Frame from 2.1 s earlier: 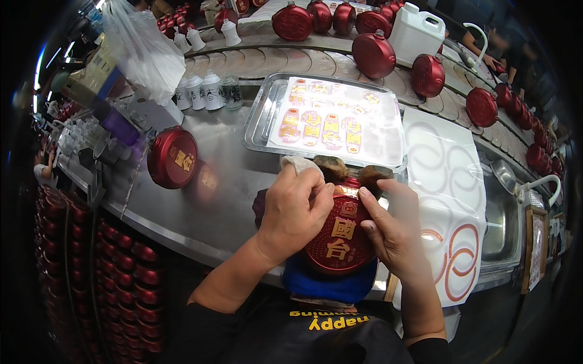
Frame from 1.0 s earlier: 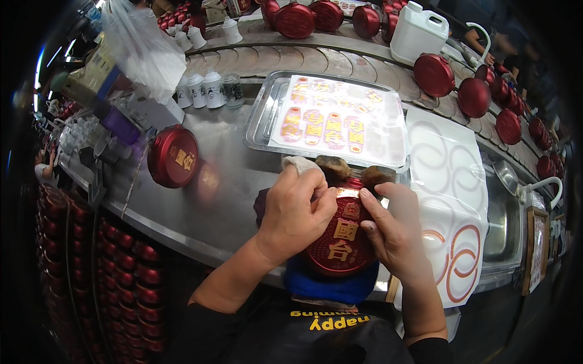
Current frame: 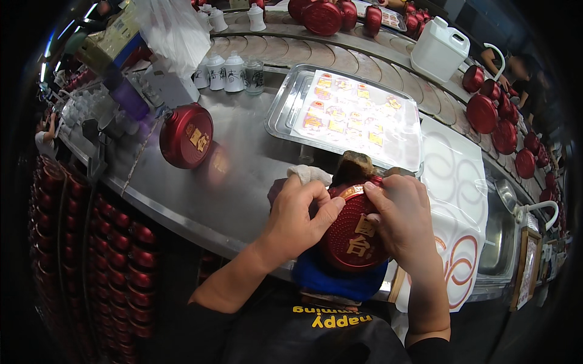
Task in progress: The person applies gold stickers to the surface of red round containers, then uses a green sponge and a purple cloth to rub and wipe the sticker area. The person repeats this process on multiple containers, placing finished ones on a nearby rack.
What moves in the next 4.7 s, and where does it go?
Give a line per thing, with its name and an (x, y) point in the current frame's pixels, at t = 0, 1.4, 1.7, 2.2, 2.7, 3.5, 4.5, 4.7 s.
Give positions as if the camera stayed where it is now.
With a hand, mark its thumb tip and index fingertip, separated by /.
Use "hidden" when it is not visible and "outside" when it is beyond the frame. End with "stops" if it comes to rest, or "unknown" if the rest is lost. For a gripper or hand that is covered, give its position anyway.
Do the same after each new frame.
gold ring sticker: (352, 191) (342, 200) (342, 201) (342, 203) (343, 201) (350, 192) stops
green sponge scraper: hidden hidden hidden hidden hidden (419, 225) (348, 261) (346, 261)
left hand: (339, 203)/(324, 205) (323, 229)/(317, 232) (326, 233)/(319, 237) (325, 240)/(318, 243) (329, 239)/(313, 233) (318, 257)/(320, 225) (321, 262)/(328, 237) (321, 261)/(327, 237)
right hand: (370, 217)/(367, 188) (367, 215)/(360, 187) (367, 215)/(359, 187) (369, 212)/(360, 185) (369, 213)/(361, 187) (408, 227)/(418, 192) (354, 253)/(358, 239) (351, 254)/(354, 240)

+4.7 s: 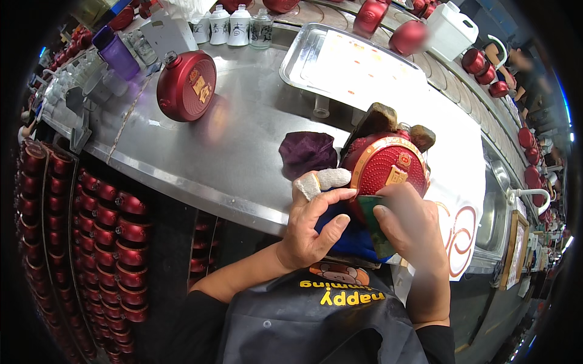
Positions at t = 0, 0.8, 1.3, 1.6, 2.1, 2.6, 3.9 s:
green sponge scraper: (373, 218) (371, 216) (370, 215) (371, 216) (373, 214) (402, 225) (433, 223)
left hand: (347, 219)/(351, 192) (338, 209)/(351, 193) (338, 209)/(351, 193) (339, 210)/(351, 194) (340, 211)/(351, 193) (336, 219)/(344, 195) (329, 219)/(323, 180)
right hand: (378, 210)/(382, 195) (376, 207)/(379, 190) (376, 207)/(379, 190) (376, 208)/(378, 191) (379, 206)/(382, 190) (404, 216)/(407, 203) (438, 221)/(436, 217)

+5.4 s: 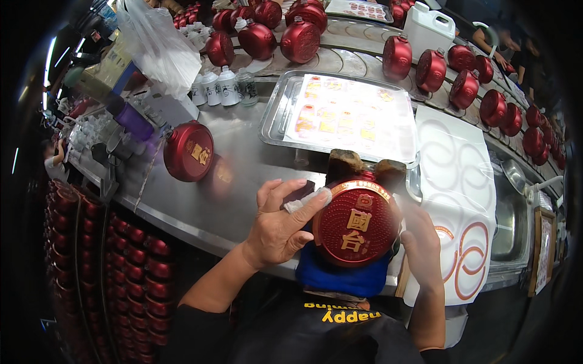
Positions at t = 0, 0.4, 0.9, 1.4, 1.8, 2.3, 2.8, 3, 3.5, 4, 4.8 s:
gold ring sticker: (361, 185) (376, 191) (389, 210) (385, 213) (383, 220) (381, 221) (377, 209) (382, 226) (378, 239) (365, 191) (366, 191)
left hand: (321, 237)/(328, 190) (353, 216)/(365, 172) (373, 225)/(383, 188) (373, 225)/(384, 191) (376, 229)/(387, 198) (374, 233)/(388, 196) (371, 230)/(386, 192) (378, 239)/(400, 204) (377, 240)/(402, 205) (375, 265)/(399, 240) (353, 264)/(355, 264)
right hand: (399, 231)/(403, 208) (397, 232)/(400, 219) (408, 227)/(403, 233) (391, 239)/(392, 240) (392, 248)/(391, 247) (398, 243)/(395, 232) (401, 239)/(393, 211) (397, 243)/(398, 218) (378, 267)/(379, 262) (375, 279)/(373, 272) (394, 249)/(391, 222)

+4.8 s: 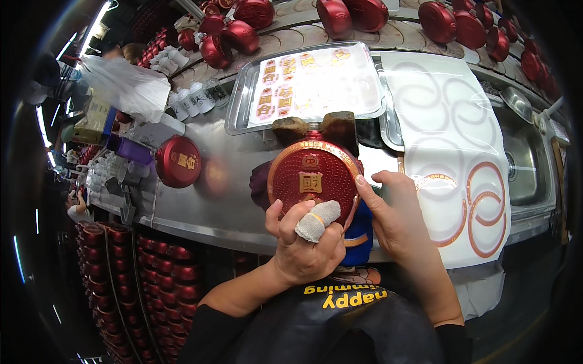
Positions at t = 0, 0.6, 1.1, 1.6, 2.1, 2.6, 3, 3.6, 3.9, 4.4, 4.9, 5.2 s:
gold ring sticker: (342, 155) (341, 154) (340, 151) (339, 149) (337, 147) (328, 142) (315, 140) stops
left hand: (334, 232)/(332, 231) (331, 236)/(327, 231) (314, 241)/(315, 245) (319, 233)/(316, 233) (290, 236)/(287, 225) (299, 223)/(291, 219) (305, 220)/(295, 220) (313, 220)/(284, 196) (315, 222)/(282, 190) (330, 230)/(274, 186) (322, 223)/(276, 181) (344, 268)/(319, 227)
right hand: (379, 209)/(358, 178) (377, 224)/(357, 197) (370, 234)/(350, 209) (364, 243)/(342, 219) (354, 252)/(333, 226) (354, 251)/(331, 227) (370, 243)/(335, 225) (374, 241)/(337, 225) stops

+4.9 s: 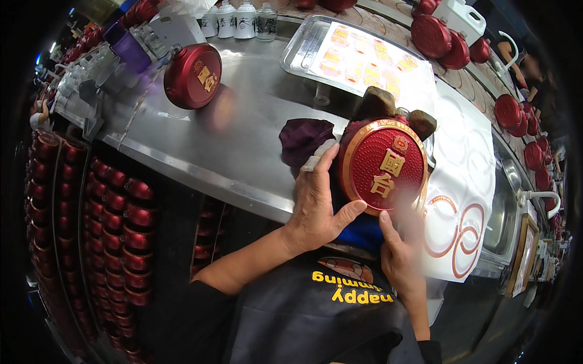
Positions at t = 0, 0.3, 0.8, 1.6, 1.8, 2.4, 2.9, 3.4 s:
green sponge scraper: (416, 198) (416, 198) (416, 198) (416, 198) (416, 198) (416, 198) (389, 214) (420, 164)
left hand: (363, 205)/(330, 145) (361, 256)/(365, 209) (355, 209)/(329, 148) (357, 255)/(364, 210) (357, 238)/(359, 178) (414, 197)/(428, 164) (358, 215)/(341, 146) (351, 201)/(326, 140)
right hand: (391, 237)/(378, 211) (393, 237)/(378, 211) (395, 236)/(380, 210) (394, 237)/(378, 212) (390, 238)/(377, 214) (391, 244)/(391, 221) (388, 217)/(400, 208) (421, 157)/(429, 148)

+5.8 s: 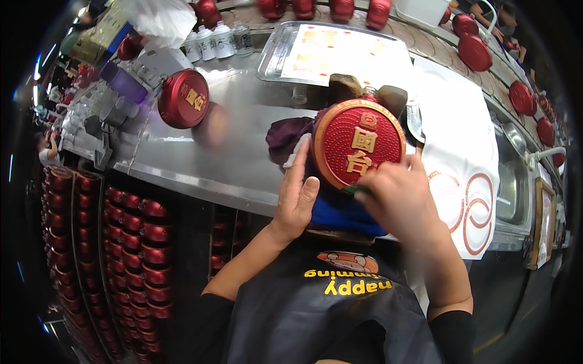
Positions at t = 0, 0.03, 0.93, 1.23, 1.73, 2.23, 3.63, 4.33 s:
green sponge scraper: (356, 190) (360, 175) (317, 159) (337, 102) (430, 174) (422, 188) hidden hidden
purple cloth: (287, 138) (287, 138) (287, 138) (287, 138) (299, 134) (374, 116) (395, 113) (365, 180)
left hand: (322, 183)/(304, 139) (322, 184)/(304, 139) (313, 174)/(315, 142) (343, 193)/(313, 144) (301, 163)/(298, 138) (363, 144)/(377, 132) (380, 118)/(387, 108) (364, 217)/(381, 200)
right hand: (373, 184)/(381, 179) (373, 176)/(381, 170) (333, 168)/(336, 154) (335, 96)/(349, 90) (432, 160)/(431, 160) (424, 181)/(422, 169) (373, 204)/(405, 155) (368, 192)/(399, 147)

